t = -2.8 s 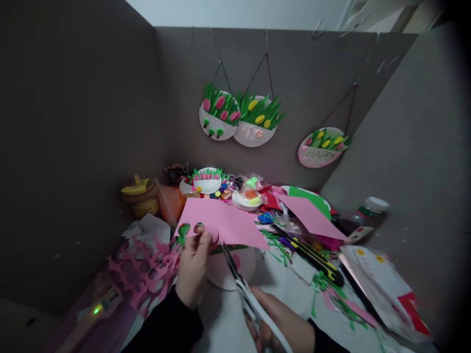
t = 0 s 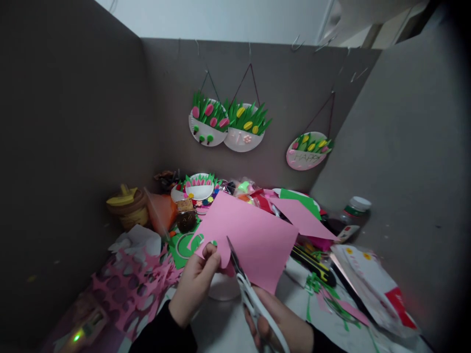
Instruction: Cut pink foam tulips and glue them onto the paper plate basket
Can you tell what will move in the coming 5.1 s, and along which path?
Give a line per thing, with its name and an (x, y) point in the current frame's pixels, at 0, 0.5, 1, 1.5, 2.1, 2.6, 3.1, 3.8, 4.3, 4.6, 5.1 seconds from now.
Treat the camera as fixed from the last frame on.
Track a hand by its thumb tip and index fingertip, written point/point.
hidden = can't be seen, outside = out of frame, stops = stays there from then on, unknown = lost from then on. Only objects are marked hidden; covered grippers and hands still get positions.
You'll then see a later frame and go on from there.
pink foam sheet with cutouts: (247, 238) (241, 241) (243, 240) (245, 242) (245, 239) (242, 234) (239, 232) (237, 231) (239, 232) (240, 237) (247, 248)
left hand: (220, 253)/(215, 268) (220, 251)/(218, 265) (218, 251)/(217, 266) (222, 250)/(219, 261) (219, 248)/(214, 256) (216, 248)/(215, 261) (217, 249)/(216, 263) (218, 250)/(215, 265) (216, 249)/(215, 263) (214, 249)/(213, 262) (211, 246)/(210, 260)
right hand: (245, 328)/(238, 304) (250, 329)/(237, 306) (250, 324)/(243, 310) (243, 323)/(240, 311) (242, 322)/(239, 308) (244, 326)/(243, 312) (243, 331)/(243, 311) (250, 335)/(243, 310) (252, 333)/(248, 313) (260, 336)/(248, 314) (257, 335)/(251, 314)

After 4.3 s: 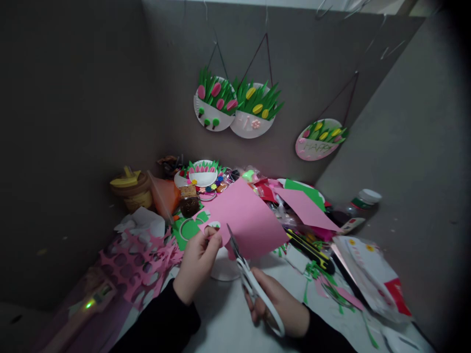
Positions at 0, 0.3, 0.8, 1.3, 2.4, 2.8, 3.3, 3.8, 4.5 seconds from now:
pink foam sheet with cutouts: (244, 218) (244, 223) (251, 233) (256, 232) (249, 229) (249, 229) (253, 231) (256, 236) (260, 247)
left hand: (220, 233)/(218, 247) (218, 233)/(216, 246) (215, 230)/(213, 244) (212, 231)/(207, 227) (223, 236)/(222, 247) (225, 236)/(222, 248) (223, 237)/(221, 250) (221, 236)/(219, 251) (220, 238)/(216, 252)

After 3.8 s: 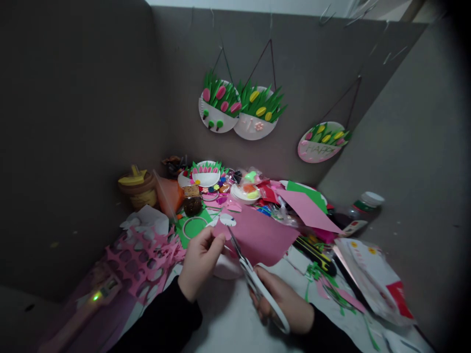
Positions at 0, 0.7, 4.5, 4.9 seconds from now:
pink foam sheet with cutouts: (258, 234) (261, 245) (256, 264) (262, 263)

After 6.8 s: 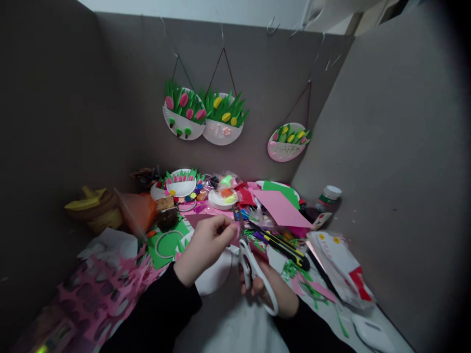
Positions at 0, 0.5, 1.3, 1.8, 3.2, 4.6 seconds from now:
pink foam sheet with cutouts: (219, 218) (219, 218) (219, 218) (219, 218) (219, 218) (236, 230)
white-handled scissors: (247, 257) (246, 257) (244, 256) (242, 256) (241, 257) (248, 245)
small pink foam tulip: (235, 230) (233, 231) (228, 229) (224, 227) (218, 221) (198, 238)
left hand: (237, 225)/(230, 239) (234, 227)/(228, 240) (229, 226)/(224, 237) (225, 225)/(220, 236) (216, 217)/(216, 219) (196, 231)/(195, 231)
right hand: (239, 278)/(238, 265) (241, 288)/(238, 273) (244, 286)/(244, 272) (244, 287)/(243, 275) (244, 290)/(242, 276) (244, 266)/(247, 262)

